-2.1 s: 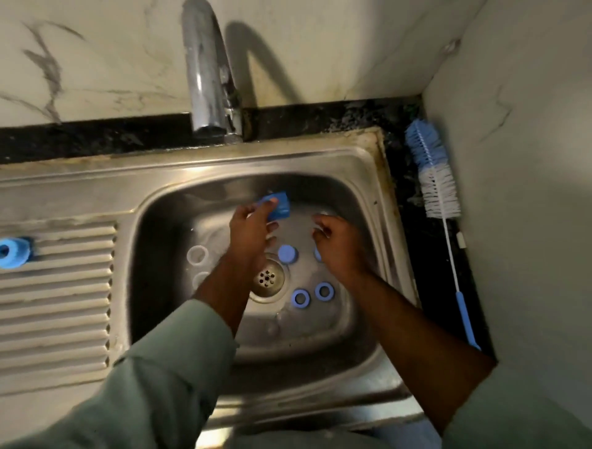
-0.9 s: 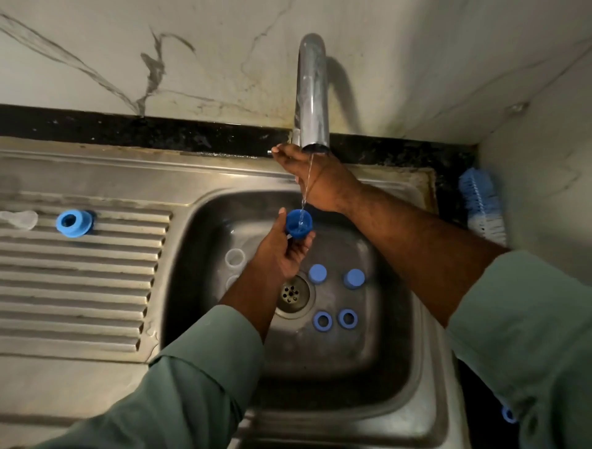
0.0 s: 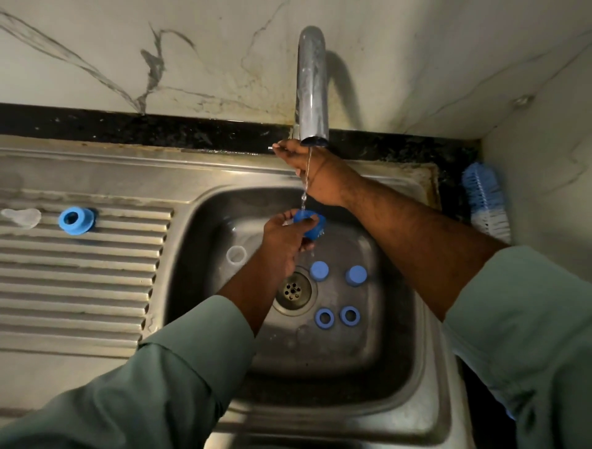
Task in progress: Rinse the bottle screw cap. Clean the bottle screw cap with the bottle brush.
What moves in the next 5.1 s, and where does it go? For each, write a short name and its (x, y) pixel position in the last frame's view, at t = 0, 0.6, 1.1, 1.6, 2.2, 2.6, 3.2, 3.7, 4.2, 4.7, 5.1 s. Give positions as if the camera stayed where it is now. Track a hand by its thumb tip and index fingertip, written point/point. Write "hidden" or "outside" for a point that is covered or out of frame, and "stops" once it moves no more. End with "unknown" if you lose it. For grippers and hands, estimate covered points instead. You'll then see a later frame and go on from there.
translucent blue bottle cap: (309, 223) (306, 212) (298, 219) (305, 212) (304, 209) (303, 213) (305, 214) (302, 214) (296, 196) (379, 265) (431, 304)
blue and white bottle brush: (492, 228) (492, 228) (492, 228) (492, 228) (492, 228) (492, 228) (492, 228) (492, 228) (492, 228) (492, 228) (478, 243)
chrome tap lever: (280, 147) (280, 147) (280, 147) (281, 146) (280, 146) (280, 147) (279, 146) (279, 146) (300, 143) stops
left hand: (317, 219)/(303, 214) (312, 224)/(299, 197) (318, 210)/(300, 207) (299, 199)/(309, 209) (318, 218)/(301, 200) (313, 225)/(298, 199) (300, 197)/(305, 211) (291, 198)/(312, 211) (305, 201)/(294, 186) (397, 286)/(378, 251) (438, 290)/(431, 293)
right hand: (301, 175)/(276, 146) (298, 175)/(277, 142) (301, 175)/(276, 145) (299, 179)/(276, 146) (299, 171)/(278, 143) (298, 171)/(277, 141) (297, 172)/(277, 140) (297, 173)/(275, 139) (316, 168)/(301, 149) (444, 292)/(441, 287) (502, 364)/(504, 358)

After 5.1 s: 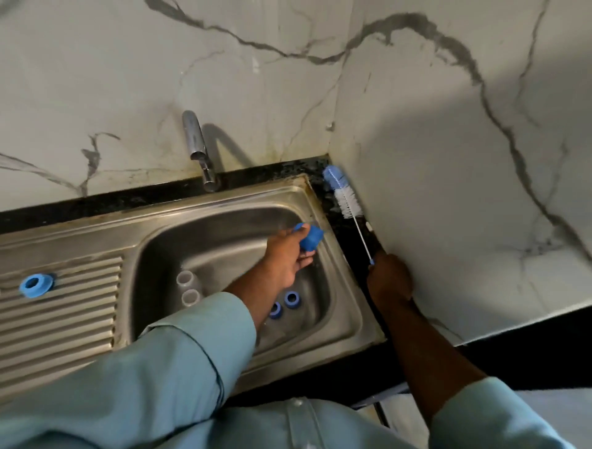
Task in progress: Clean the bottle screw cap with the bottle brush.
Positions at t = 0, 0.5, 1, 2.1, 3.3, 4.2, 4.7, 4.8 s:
translucent blue bottle cap: (310, 237) (144, 224) (98, 227) (113, 247) (84, 228) (72, 235) (124, 236) (113, 239)
blue and white bottle brush: (353, 213) (241, 232) (207, 231) (181, 233) (196, 240) (228, 242) (177, 235) (170, 236)
left hand: (309, 226)/(308, 231) (125, 213)/(150, 220) (84, 217)/(95, 224) (109, 225)/(122, 235) (99, 213)/(104, 218) (80, 221)/(76, 227) (125, 228)/(131, 224) (121, 228)/(123, 226)
right hand: (376, 266)/(378, 265) (301, 276)/(299, 273) (267, 258)/(257, 246) (231, 222)/(226, 217) (235, 260)/(235, 254) (257, 267)/(246, 267) (202, 280)/(194, 276) (199, 278)/(194, 280)

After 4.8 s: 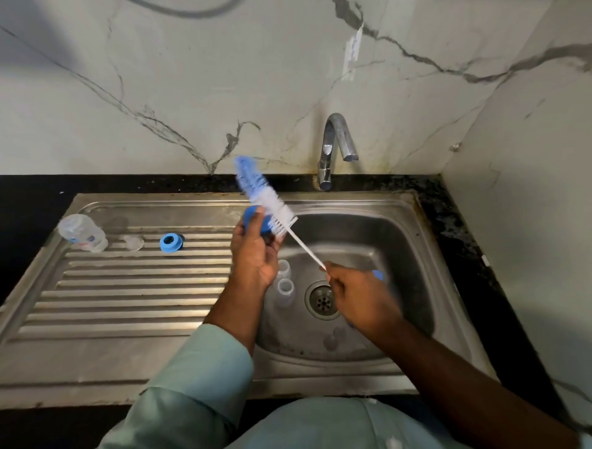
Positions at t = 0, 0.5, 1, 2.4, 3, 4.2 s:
translucent blue bottle cap: (256, 219) (286, 233) (263, 243) (299, 246) (307, 253) (306, 251)
blue and white bottle brush: (286, 226) (294, 219) (288, 241) (329, 251) (329, 247) (334, 244)
left hand: (268, 211)/(264, 209) (295, 225)/(293, 225) (283, 228)/(281, 229) (304, 235)/(305, 238) (309, 235)/(311, 244) (302, 233)/(311, 236)
right hand: (333, 274)/(324, 274) (332, 277)/(321, 278) (330, 293)/(314, 285) (360, 304)/(349, 302) (358, 302)/(346, 301) (373, 288)/(360, 280)

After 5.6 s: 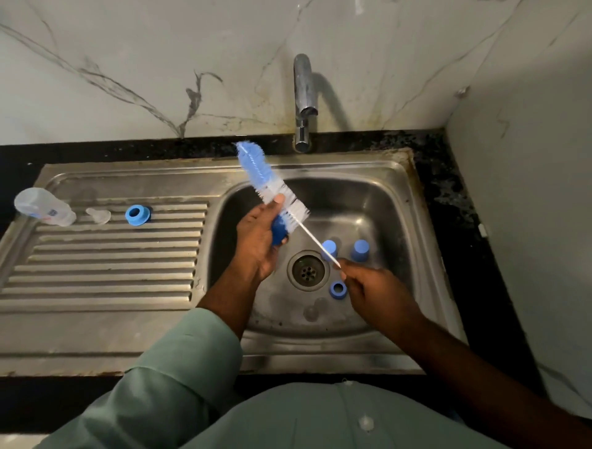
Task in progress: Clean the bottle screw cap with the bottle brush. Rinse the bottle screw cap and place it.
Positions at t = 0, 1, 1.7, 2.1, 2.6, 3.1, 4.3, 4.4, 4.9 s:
translucent blue bottle cap: (278, 230) (354, 230) (393, 218) (312, 193) (303, 190) (310, 197) (311, 193) (309, 194) (303, 188)
blue and white bottle brush: (296, 218) (371, 207) (456, 210) (443, 157) stops
chrome tap lever: (302, 141) (302, 141) (302, 141) (302, 141) (287, 145) stops
left hand: (285, 199)/(285, 202) (359, 201)/(364, 219) (384, 192)/(395, 202) (306, 175)/(313, 185) (292, 179)/(305, 189) (305, 186)/(309, 196) (310, 195)/(305, 180) (310, 196)/(302, 183) (299, 184)/(298, 193)
right hand: (341, 270)/(330, 259) (402, 268)/(393, 263) (469, 271)/(476, 263) (338, 184)/(334, 176) (307, 157)/(283, 142) (301, 156)/(282, 143) (301, 155)/(283, 145) (300, 155)/(284, 144) (298, 158)/(292, 140)

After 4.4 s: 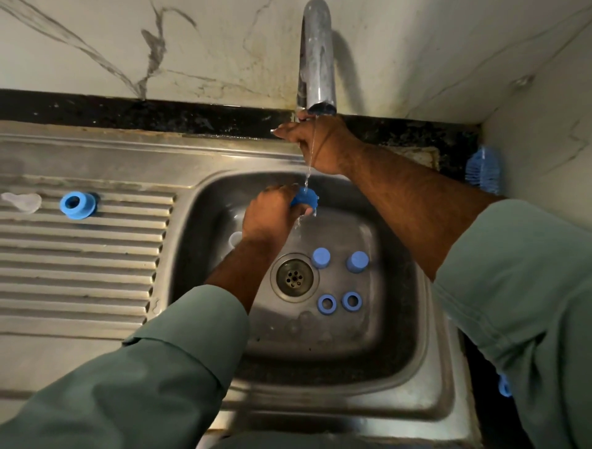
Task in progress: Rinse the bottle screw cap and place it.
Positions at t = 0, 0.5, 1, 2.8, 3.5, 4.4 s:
left hand: (307, 203)/(297, 183) (294, 186)/(292, 196) (304, 184)/(307, 192) (301, 173)/(315, 190) (302, 172)/(310, 189) (295, 189)/(299, 192)
right hand: (299, 144)/(279, 126) (295, 148)/(290, 122) (288, 139)/(289, 126) (303, 132)/(301, 113) (295, 139)/(276, 115) (297, 140)/(272, 123)

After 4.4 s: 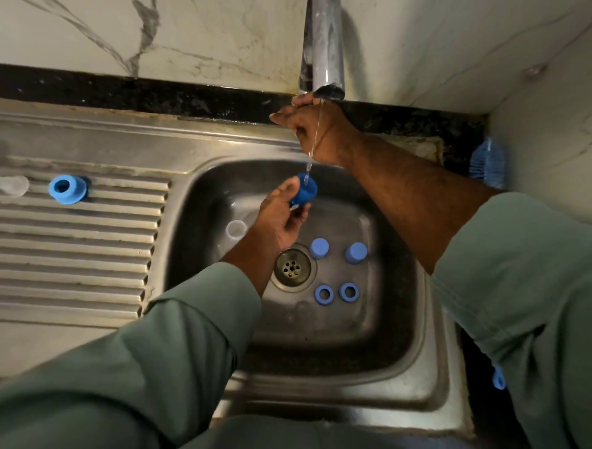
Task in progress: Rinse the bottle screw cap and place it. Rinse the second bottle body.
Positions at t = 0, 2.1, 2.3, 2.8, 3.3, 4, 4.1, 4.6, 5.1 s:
translucent blue bottle cap: (303, 189) (308, 176) (307, 186) (277, 231) (115, 190) (102, 195) stops
chrome tap lever: (281, 116) (282, 116) (306, 113) stops
small clear bottle body: hidden hidden hidden hidden hidden (212, 269) (212, 269) (236, 259) (281, 225)
left hand: (295, 178)/(299, 181) (303, 198)/(314, 175) (302, 198)/(311, 168) (281, 240)/(280, 205) (107, 203)/(115, 163) (120, 211)/(109, 169) (173, 243)/(174, 215) (252, 264)/(230, 244) (291, 232)/(277, 204)
right hand: (299, 126)/(273, 108) (284, 118)/(280, 103) (306, 118)/(299, 102) (319, 206)/(316, 195) (189, 207)/(183, 200) (196, 220)/(195, 211) (216, 226)/(212, 218) (270, 245)/(270, 231) (314, 149)/(322, 121)

